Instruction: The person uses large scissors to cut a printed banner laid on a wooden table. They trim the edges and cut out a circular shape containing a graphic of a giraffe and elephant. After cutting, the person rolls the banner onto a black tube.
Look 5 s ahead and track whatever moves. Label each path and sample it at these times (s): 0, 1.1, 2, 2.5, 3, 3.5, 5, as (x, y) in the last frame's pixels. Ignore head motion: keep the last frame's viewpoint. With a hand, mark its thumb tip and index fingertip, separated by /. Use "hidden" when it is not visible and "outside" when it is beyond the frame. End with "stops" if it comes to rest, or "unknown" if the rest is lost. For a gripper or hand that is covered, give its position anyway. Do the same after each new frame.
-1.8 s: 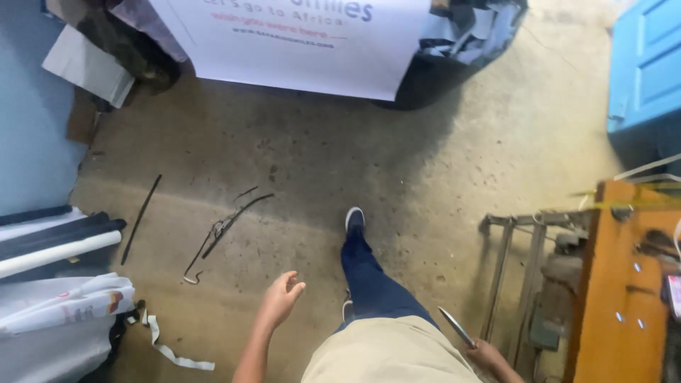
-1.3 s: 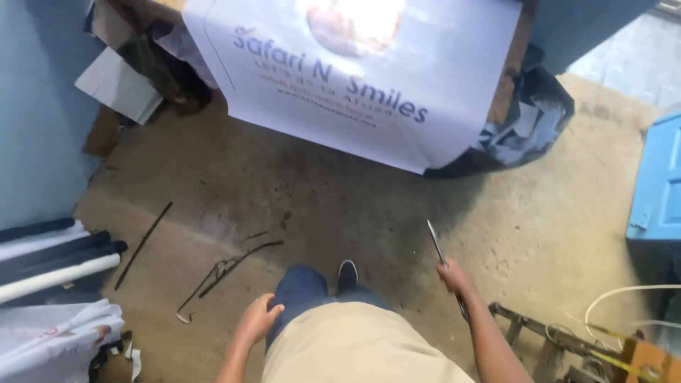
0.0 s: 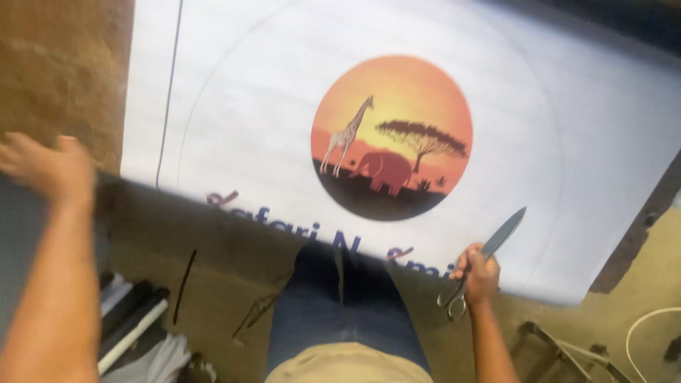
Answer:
large metal scissors: (484, 255) (478, 257) (485, 248) (496, 240) (498, 246) (469, 266) outside
white printed safari banner: (367, 186) (364, 187) hidden hidden hidden (346, 190) (317, 279)
long black roll: (596, 21) (390, 91) hidden hidden hidden hidden hidden
right hand: (471, 246)/(467, 250) (464, 253)/(461, 251) (476, 243)/(469, 242) (483, 238)/(477, 237) (486, 241)/(481, 242) (459, 257)/(455, 258) outside

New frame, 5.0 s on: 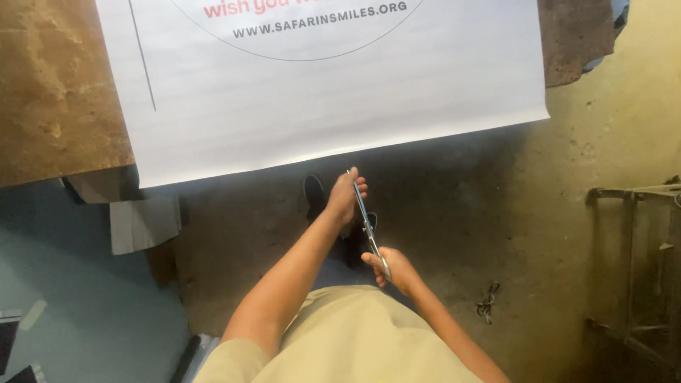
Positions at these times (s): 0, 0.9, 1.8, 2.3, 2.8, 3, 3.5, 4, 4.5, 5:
large metal scissors: (368, 227) (347, 181) (341, 151) (337, 134) (335, 120) (335, 118) (335, 119) (336, 119) (340, 125) (353, 95)
white printed safari banner: (325, 59) (328, 101) (319, 100) (311, 93) (313, 95) (315, 97) (315, 100) (317, 102) (314, 90) (314, 19)
left hand: (354, 169)/(359, 174) (333, 154)/(329, 162) (333, 161)/(334, 165) (333, 151)/(336, 164) (334, 153)/(340, 165) (334, 158)/(342, 165) (335, 163)/(342, 166) (335, 164)/(341, 166) (335, 159)/(343, 165) (324, 163)/(332, 170)
right hand: (361, 256)/(373, 267) (335, 206)/(347, 217) (327, 177)/(343, 193) (325, 158)/(339, 176) (322, 150)/(338, 166) (321, 147)/(338, 163) (320, 149)/(336, 164) (321, 150)/(339, 165) (330, 147)/(345, 169) (365, 110)/(376, 131)

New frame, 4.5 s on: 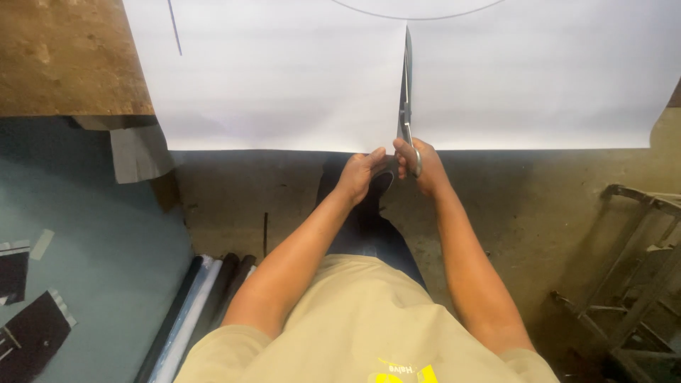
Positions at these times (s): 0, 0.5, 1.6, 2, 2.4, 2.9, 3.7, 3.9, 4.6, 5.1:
large metal scissors: (406, 106) (433, 71) (464, 33) (464, 36) (462, 36) (448, 36) (428, 35) (428, 36) (409, 31) (388, 24)
white printed safari banner: (388, 59) outside outside outside outside outside outside outside outside outside
left hand: (391, 146)/(396, 151) (383, 157)/(388, 162) (387, 158)/(381, 164) (390, 158)/(384, 166) (390, 154)/(385, 163) (390, 155)/(385, 164) (390, 156)/(386, 165) (390, 156)/(385, 165) (388, 158)/(385, 167) (387, 161)/(383, 169)
right hand: (391, 135)/(398, 157) (445, 100)/(447, 123) (507, 54)/(517, 51) (501, 58)/(513, 55) (500, 60)/(513, 54) (481, 61)/(496, 55) (463, 62)/(476, 59) (461, 64)/(477, 60) (442, 64)/(454, 63) (422, 64)/(430, 62)

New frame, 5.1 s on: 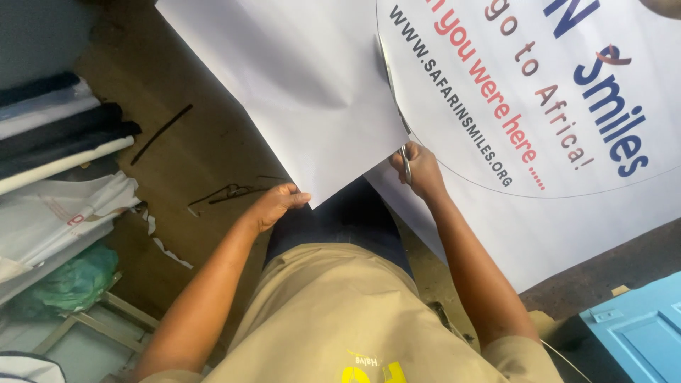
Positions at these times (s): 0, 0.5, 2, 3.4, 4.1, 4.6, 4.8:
large metal scissors: (398, 112) (395, 102) (376, 51) (378, 11) (371, 11) (371, 1) (372, 4)
white printed safari banner: (490, 101) (494, 89) (495, 80) (511, 67) (535, 52) stops
left hand: (310, 195)/(302, 196) (309, 195)/(301, 197) (293, 201)/(287, 201) (287, 216)/(291, 215) (290, 143)/(280, 145) outside outside
right hand: (391, 160)/(397, 165) (389, 156)/(391, 162) (357, 96)/(361, 107) (355, 70)/(355, 80) (339, 62)/(344, 73) (347, 56)/(353, 66) (344, 53)/(345, 66)

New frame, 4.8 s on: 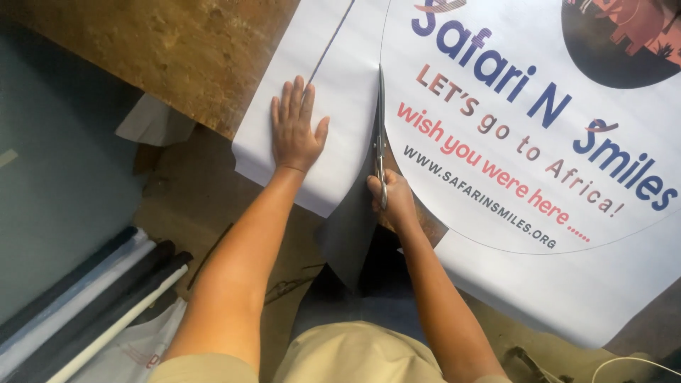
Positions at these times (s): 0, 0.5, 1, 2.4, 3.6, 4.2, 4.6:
large metal scissors: (380, 140) (375, 130) (374, 111) (368, 79) (373, 40) (379, 15) outside
left hand: (328, 117)/(311, 84) (326, 122)/(311, 89) (325, 125)/(310, 91) (322, 129)/(310, 94) (321, 132)/(308, 98) stops
right hand: (368, 181)/(372, 190) (361, 170)/(365, 181) (356, 154)/(360, 166) (345, 117)/(347, 128) (342, 78)/(343, 92) (344, 55)/(344, 68) (345, 34)/(344, 45)

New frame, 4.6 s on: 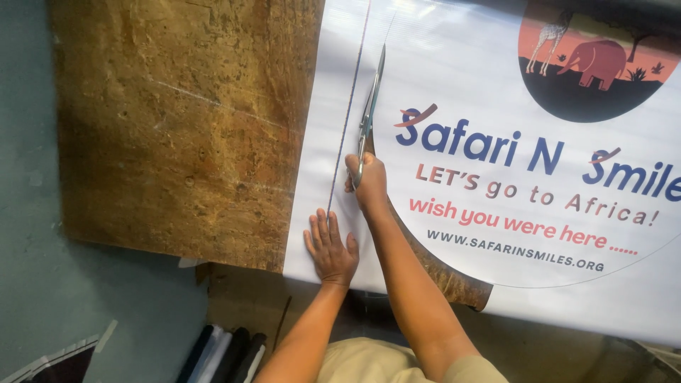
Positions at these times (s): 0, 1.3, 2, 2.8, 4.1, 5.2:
large metal scissors: (368, 119) (368, 82) (371, 66) (373, 56) (395, 312) (436, 265)
white printed safari banner: (532, 157) (532, 157) (532, 157) (532, 157) (508, 162) (513, 165)
left hand: (350, 235)/(332, 213) (351, 239)/(332, 215) (351, 239)/(332, 215) (354, 237)/(334, 214) (397, 238)/(414, 233) (411, 236)/(420, 237)
right hand: (347, 162)/(349, 170) (345, 122)/(344, 130) (343, 103)/(343, 110) (347, 89)/(346, 97) (368, 330)/(361, 334) (410, 253)/(394, 255)

